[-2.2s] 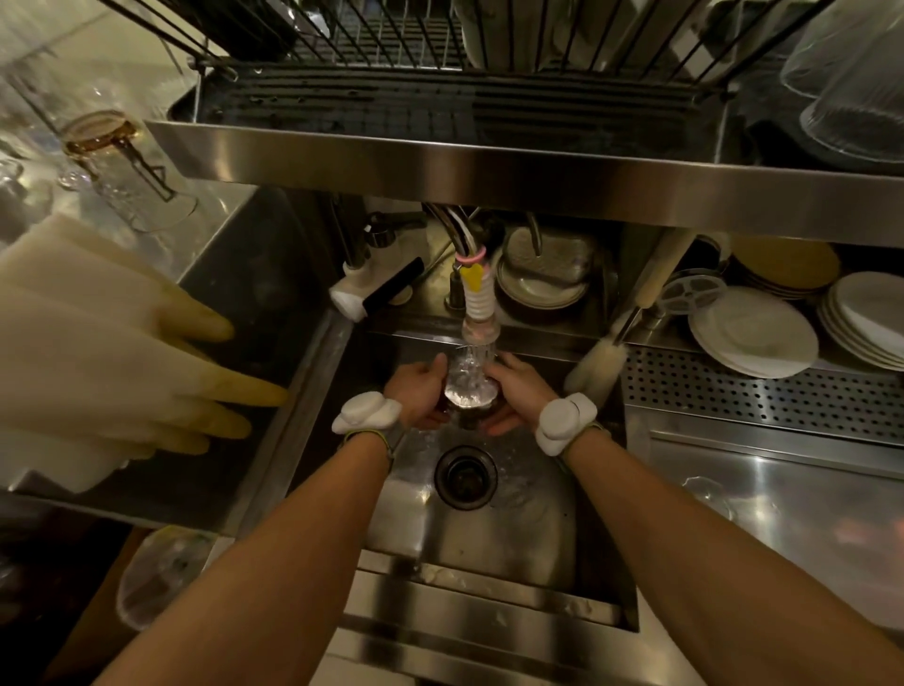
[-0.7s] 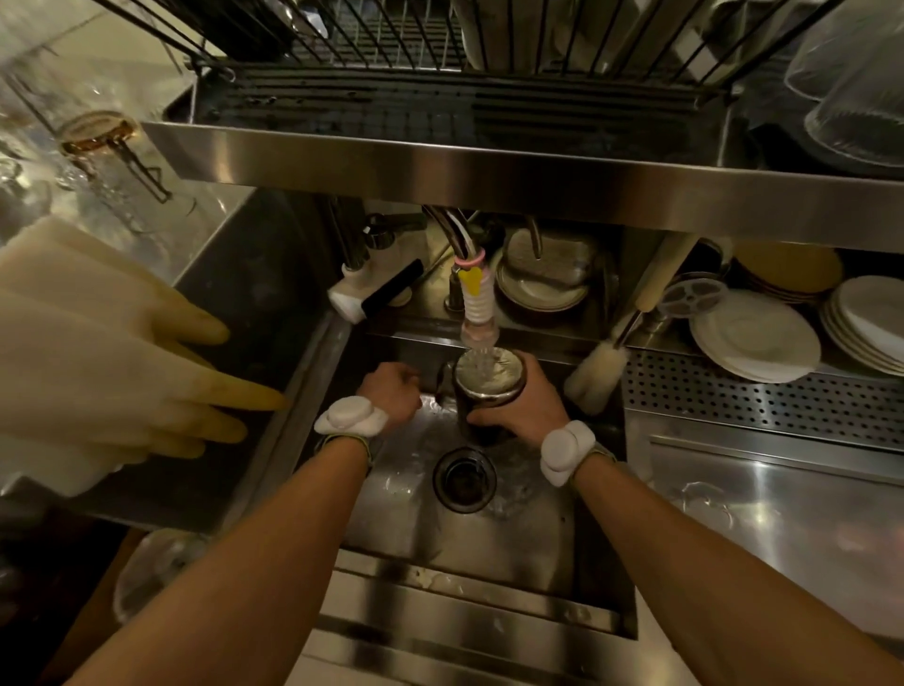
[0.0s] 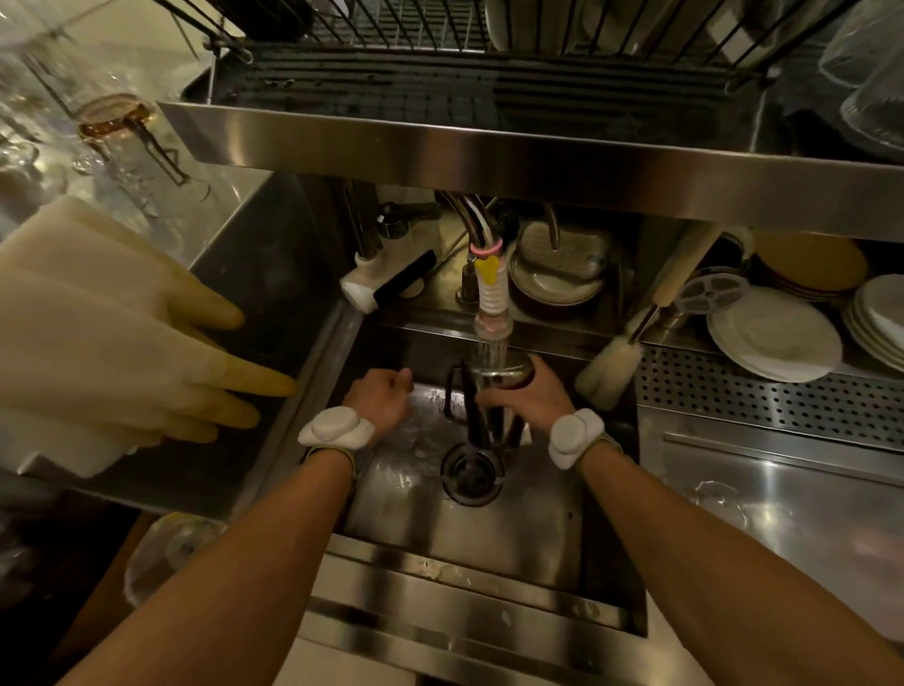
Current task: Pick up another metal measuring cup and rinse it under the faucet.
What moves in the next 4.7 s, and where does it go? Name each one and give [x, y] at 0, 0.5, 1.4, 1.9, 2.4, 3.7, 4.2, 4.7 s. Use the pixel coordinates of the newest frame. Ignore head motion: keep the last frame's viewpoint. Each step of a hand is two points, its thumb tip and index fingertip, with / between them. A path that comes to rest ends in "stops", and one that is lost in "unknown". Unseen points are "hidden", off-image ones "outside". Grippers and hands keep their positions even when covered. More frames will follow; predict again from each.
metal measuring cup with handle: [494, 399] [487, 386] [497, 386] [496, 386] [493, 407] [486, 386] [484, 395] [492, 373]
left hand: [409, 368]/[413, 396] [406, 369]/[406, 395] [417, 370]/[414, 395] [422, 379]/[420, 364] [467, 369]/[475, 362] [417, 359]/[421, 347] [414, 372]/[425, 358] [429, 345]/[430, 322]
right hand: [466, 399]/[497, 362] [470, 368]/[484, 364] [463, 410]/[502, 345] [482, 404]/[527, 359] [500, 396]/[525, 372] [492, 415]/[521, 363] [498, 433]/[518, 373] [481, 396]/[518, 327]

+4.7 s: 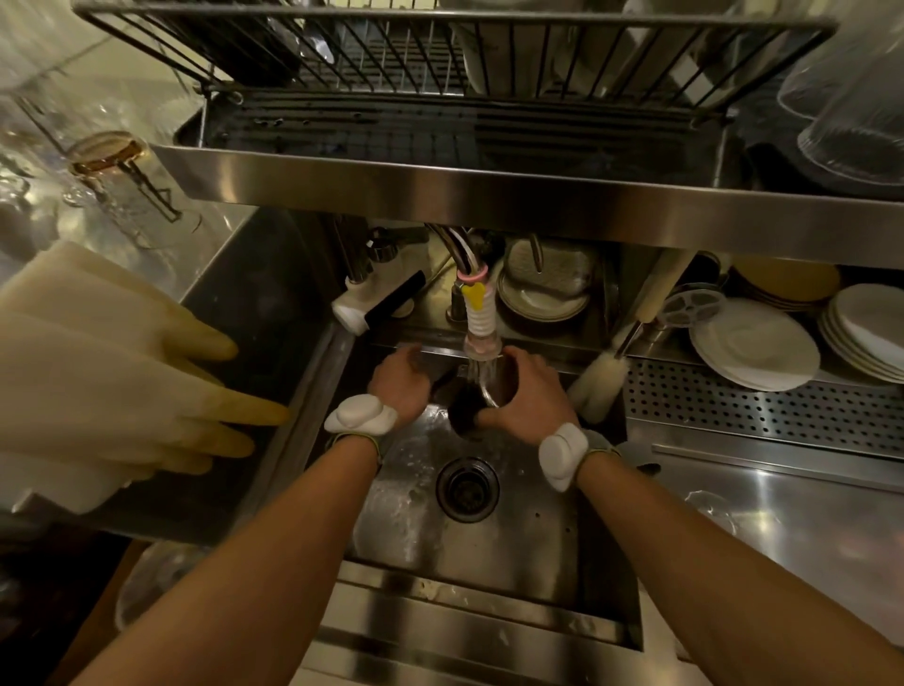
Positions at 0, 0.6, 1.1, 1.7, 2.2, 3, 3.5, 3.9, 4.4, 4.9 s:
metal measuring cup with handle: [483, 392] [483, 396] [478, 405] [484, 405] [485, 441] [487, 429] [491, 441] [489, 428] [479, 455] [473, 453]
left hand: [421, 366]/[421, 343] [438, 261]/[413, 235] [424, 274]/[403, 227] [414, 288]/[397, 232] [430, 441]/[435, 394] [444, 447]/[454, 428] [462, 460]/[454, 451] [468, 473]/[454, 438] [467, 494]/[452, 470] [459, 486]/[442, 469]
right hand: [472, 415]/[506, 345] [477, 408]/[503, 345] [467, 418]/[493, 358] [470, 423]/[497, 359] [474, 474]/[496, 402] [465, 464]/[506, 400] [476, 486]/[511, 409] [468, 475]/[512, 401] [458, 500]/[495, 421] [499, 482]/[511, 482]

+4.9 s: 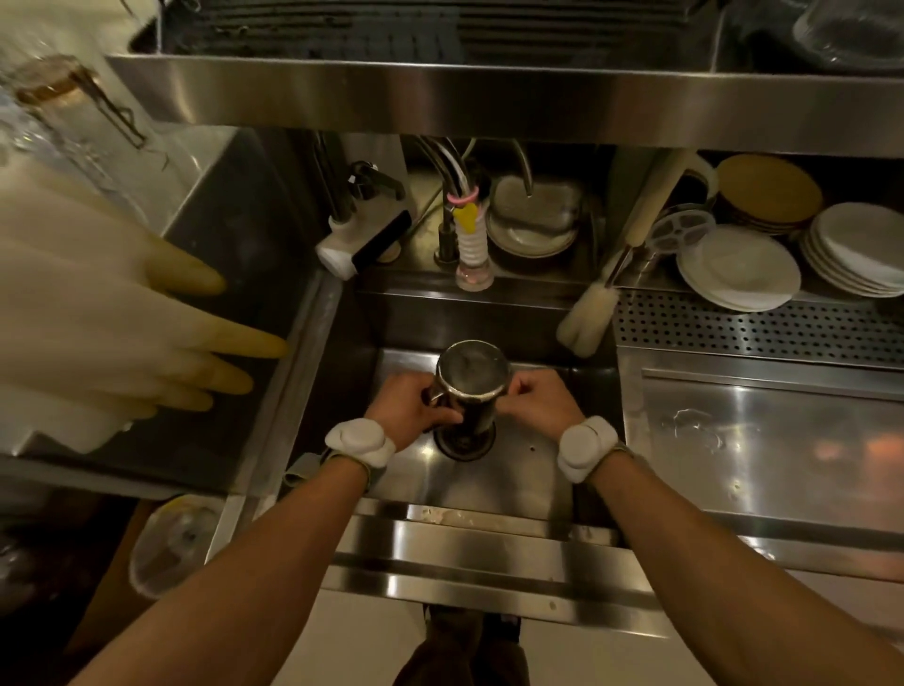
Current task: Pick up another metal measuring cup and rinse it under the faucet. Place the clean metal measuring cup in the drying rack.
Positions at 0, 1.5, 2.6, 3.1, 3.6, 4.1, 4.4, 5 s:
metal measuring cup with handle: [470, 386] [481, 355] [487, 355] [537, 329] [513, 344] [476, 224] outside hidden
left hand: [459, 418]/[441, 404] [458, 393]/[451, 373] [466, 405]/[448, 393] [463, 438]/[501, 403] [454, 389]/[410, 261] [493, 371]/[440, 85] [382, 189]/outside unknown
right hand: [498, 412]/[509, 409] [465, 405]/[499, 345] [466, 420]/[487, 345] [472, 408]/[600, 265] [500, 415]/[560, 256] [473, 342]/[495, 93] [364, 194]/outside unknown

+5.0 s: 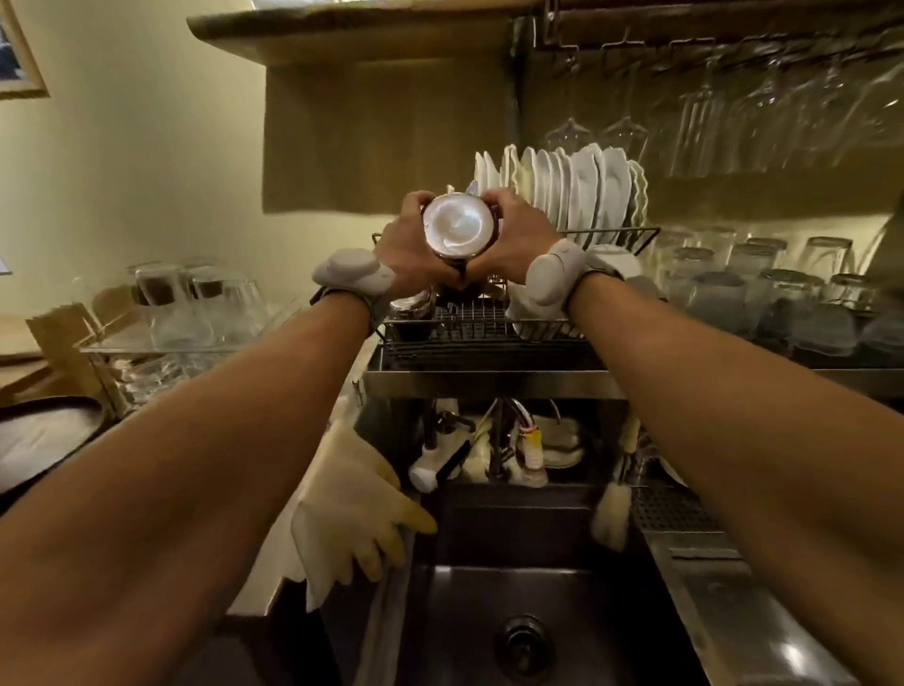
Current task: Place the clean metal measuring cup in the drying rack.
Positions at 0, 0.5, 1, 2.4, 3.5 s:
metal measuring cup with handle: [459, 233] [473, 255] [462, 279] [463, 288] [466, 287]
left hand: [466, 279]/[433, 201] [473, 309]/[453, 237] [425, 311]/[404, 267] [438, 309]/[405, 265] [432, 308]/[405, 280]
right hand: [453, 270]/[475, 203] [471, 294]/[491, 225] [462, 318]/[480, 247] [434, 310]/[475, 257] [447, 311]/[480, 255]

